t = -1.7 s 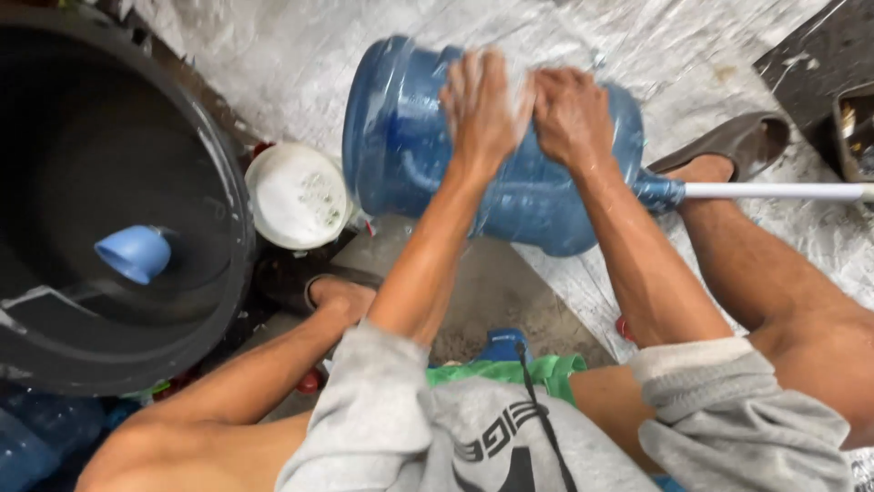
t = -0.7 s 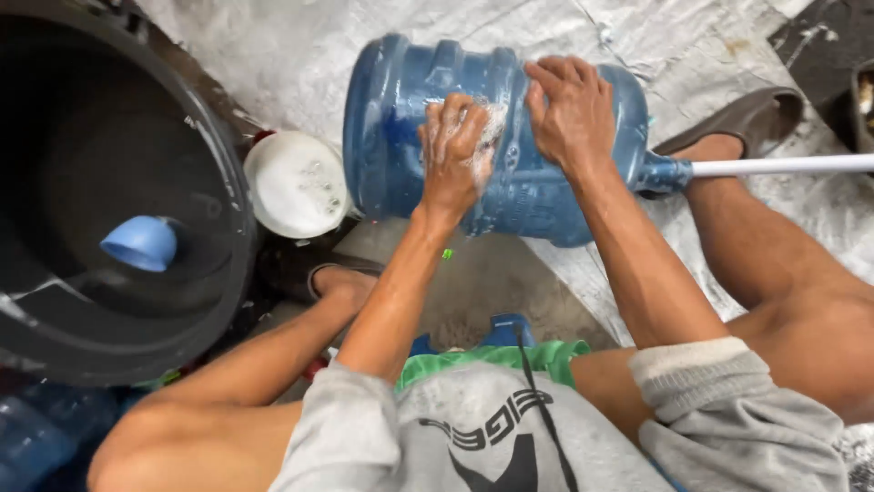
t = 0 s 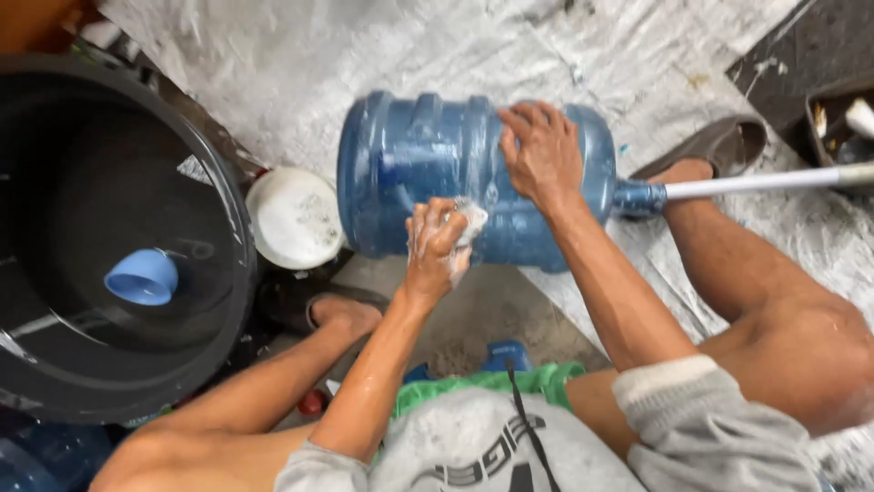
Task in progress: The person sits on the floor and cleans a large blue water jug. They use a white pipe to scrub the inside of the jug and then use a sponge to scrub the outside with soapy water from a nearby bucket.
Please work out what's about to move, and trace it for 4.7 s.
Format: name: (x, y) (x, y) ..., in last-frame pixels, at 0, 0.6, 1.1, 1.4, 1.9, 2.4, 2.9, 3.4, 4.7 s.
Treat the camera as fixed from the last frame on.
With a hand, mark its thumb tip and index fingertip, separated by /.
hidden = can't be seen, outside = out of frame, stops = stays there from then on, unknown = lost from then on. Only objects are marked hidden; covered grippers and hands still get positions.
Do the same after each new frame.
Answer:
large blue water jug: (485, 182) (481, 180) (480, 183) (478, 176) (480, 159) (477, 168) (477, 151) (474, 167) (492, 183)
white pipe: (767, 182) (766, 177) (758, 186) (750, 182) (748, 181) (756, 184) (769, 191) (768, 202) outside
soapy grey-white sponge: (467, 221) (456, 242) (483, 183) (496, 171) (493, 175) (500, 177) (496, 190) (486, 205) (584, 231)
left hand: (466, 232)/(466, 220) (453, 255)/(449, 245) (490, 202)/(484, 194) (486, 201)/(499, 172) (490, 185)/(494, 153) (503, 173)/(511, 128) (506, 191)/(505, 156) (508, 203)/(487, 201) (589, 222)/(593, 180)
right hand: (507, 130)/(500, 114) (504, 134)/(497, 119) (506, 136)/(498, 121) (504, 131)/(497, 114) (511, 88)/(504, 88) (507, 85)/(502, 91) (607, 86)/(620, 59) (643, 192)/(620, 197) (723, 158)/(710, 174)

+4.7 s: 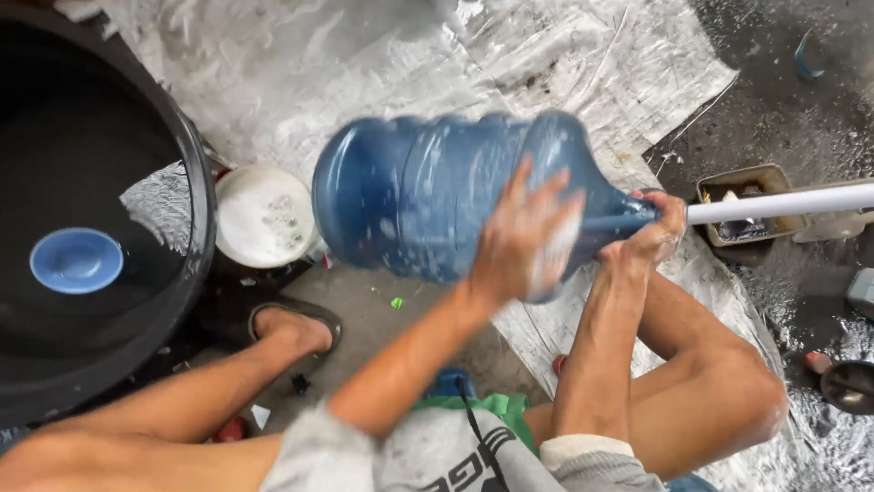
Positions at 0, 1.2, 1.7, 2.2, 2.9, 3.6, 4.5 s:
large blue water jug: (471, 202) (468, 183) (480, 207) (478, 204) (454, 220) (492, 192) (506, 207)
white pipe: (781, 204) (806, 201) (779, 208) (798, 224) (761, 196) (769, 206) (773, 203)
soapy grey-white sponge: (557, 239) (564, 231) (443, 145) (469, 199) (508, 97) (513, 228) (469, 116)
left hand: (560, 235)/(570, 193) (544, 241)/(539, 205) (466, 150)/(456, 124) (487, 238)/(472, 196) (528, 123)/(512, 84) (514, 236)/(498, 200) (472, 129)/(482, 107)
right hand: (659, 196)/(649, 208) (660, 187)/(659, 194) (676, 198)/(677, 208) (687, 217)/(668, 230) (640, 203)/(637, 207) (685, 197)/(679, 201) (698, 178)/(697, 193)

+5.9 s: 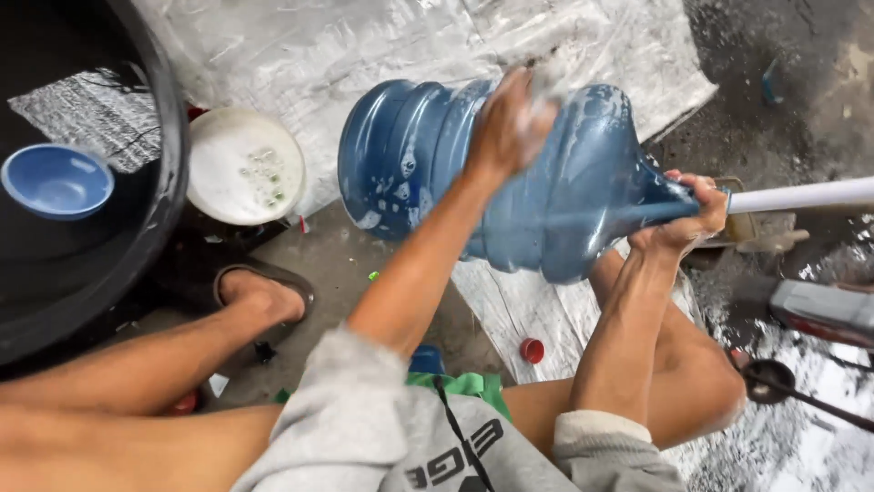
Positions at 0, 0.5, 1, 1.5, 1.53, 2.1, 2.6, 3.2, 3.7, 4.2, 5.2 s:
large blue water jug: (503, 178) (501, 174) (499, 158) (504, 167) (507, 164) (510, 193) (510, 191) (500, 183) (491, 196) (493, 168) (500, 172)
white pipe: (800, 197) (816, 219) (815, 226) (828, 239) (829, 244) (842, 220) outside (855, 211) (855, 214) (833, 233) (855, 196)
soapy grey-white sponge: (539, 96) (605, 161) (598, 119) (537, 235) (531, 221) (585, 192) (572, 250) (558, 266) (522, 110) (550, 120) (570, 201)
left hand: (553, 116)/(549, 80) (608, 216)/(611, 168) (609, 157)/(598, 115) (550, 250)/(536, 199) (544, 235)/(526, 185) (594, 192)/(599, 146) (575, 248)/(584, 196) (570, 284)/(577, 235) (550, 135)/(542, 101) (566, 164)/(560, 127) (585, 203)/(596, 141)
right hand: (706, 179)/(700, 183) (697, 192)/(694, 199) (699, 191)/(694, 203) (702, 209)/(687, 205) (699, 213)/(688, 203) (720, 201)/(717, 217) (718, 193)/(709, 210) (718, 186)/(702, 199) (683, 200)/(695, 195) (709, 191)/(696, 205) (655, 144)/(668, 145)

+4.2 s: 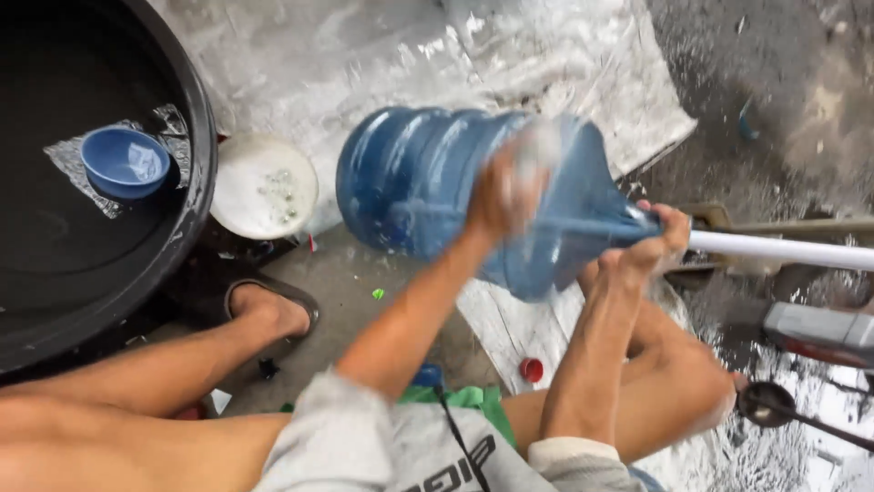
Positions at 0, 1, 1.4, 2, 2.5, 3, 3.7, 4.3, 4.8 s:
large blue water jug: (485, 198) (490, 196) (500, 179) (455, 171) (479, 167) (493, 184) (504, 170) (522, 163) (531, 168)
white pipe: (782, 250) (788, 212) (797, 178) (500, 49) (574, 20) (569, 45) (548, 41) (555, 21) (584, 40)
soapy grey-white sponge: (533, 153) (551, 219) (550, 216) (380, 98) (432, 179) (473, 239) (576, 173) (560, 96) (592, 148)
left hand: (548, 190)/(541, 159) (564, 221)/(570, 167) (542, 221)/(553, 158) (392, 126)/(387, 95) (438, 191)/(420, 140) (482, 259)/(478, 211) (572, 169)/(553, 134) (550, 169)/(530, 114) (577, 161)/(561, 111)
right hand: (674, 216)/(665, 229) (621, 172)/(632, 173) (621, 143)/(659, 159) (436, 112)/(477, 96) (468, 118)/(507, 107) (497, 155)/(546, 115) (557, 176)/(567, 155) (536, 118)/(531, 104) (580, 157)/(584, 125)

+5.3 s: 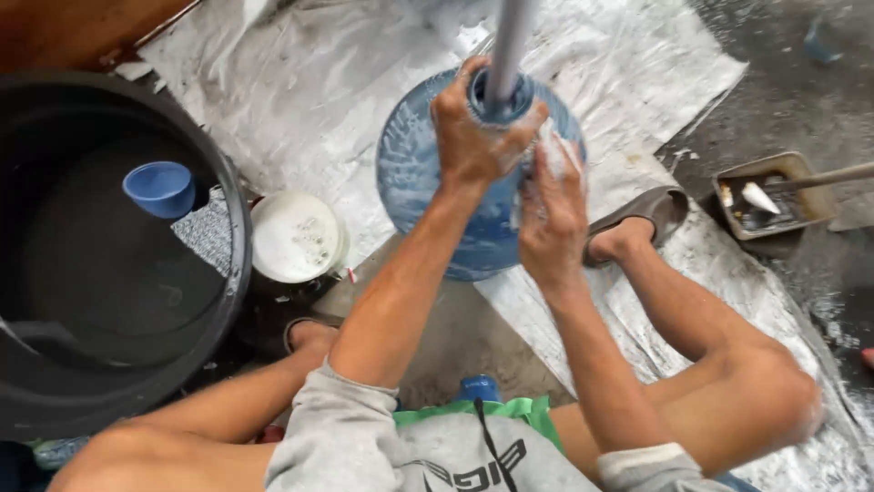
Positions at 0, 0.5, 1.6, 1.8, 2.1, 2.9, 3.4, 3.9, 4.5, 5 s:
large blue water jug: (481, 171) (514, 164) (523, 169) (519, 167) (526, 165) (518, 163) (504, 174) (501, 158) (482, 123) (477, 135)
white pipe: (511, 48) (575, 71) (631, 42) (599, 55) (607, 52) (578, 66) (572, 53) (569, 57) outside outside
soapy grey-white sponge: (552, 153) (603, 181) (604, 204) (604, 186) (619, 194) (666, 215) (567, 336) (571, 205) (369, 259) (245, 248)
left hand: (542, 113)/(509, 89) (591, 110)/(548, 72) (601, 112)/(564, 111) (598, 106)/(567, 102) (596, 123)/(591, 88) (579, 108)/(561, 73) (572, 126)/(558, 92) (541, 107)/(507, 76) (454, 224)/(440, 193) (308, 235)/(304, 238)
right hand: (542, 172)/(549, 138) (565, 181)/(578, 152) (567, 194)/(574, 186) (562, 186)/(564, 182) (565, 192)/(568, 192) (531, 207)/(521, 198) (487, 225)/(483, 223) (508, 194)/(505, 185) (472, 224)/(482, 198) (507, 56)/(590, 26)

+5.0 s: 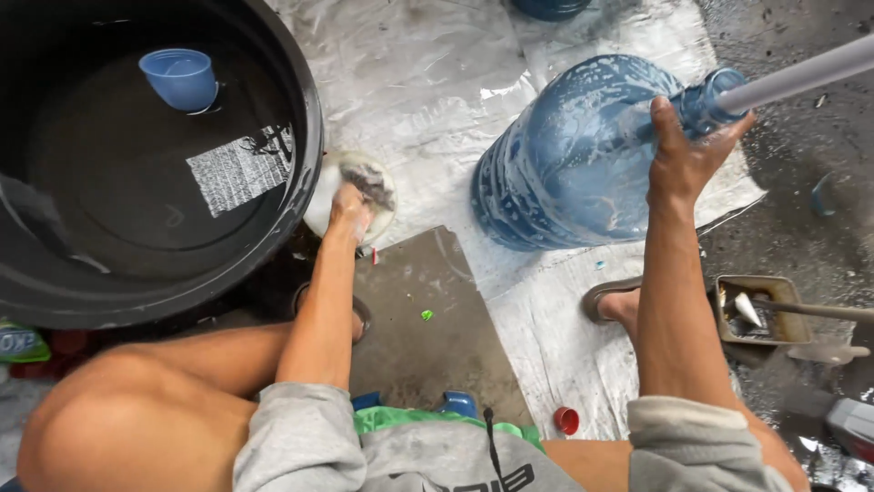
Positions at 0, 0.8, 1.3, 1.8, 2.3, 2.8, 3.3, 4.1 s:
large blue water jug: (594, 157) (609, 228) (613, 243) (609, 242) (605, 240) (614, 237) (612, 236) (613, 248)
white pipe: (799, 77) (870, 219) hidden hidden hidden hidden (869, 265) (865, 273)
dark green scouring pad: hidden hidden (363, 233) (360, 210) (356, 182) (383, 175) (422, 188) (515, 192)
left hand: (360, 192)/(353, 194) (363, 223)/(350, 221) (365, 212)/(354, 206) (373, 211)/(352, 200) (372, 181)/(338, 174) (383, 178)/(374, 163) (436, 188)/(424, 162) (539, 216)/(539, 181)
right hand: (664, 98)/(743, 101) (810, 199)/(811, 202) (810, 198)/(811, 210) unknown

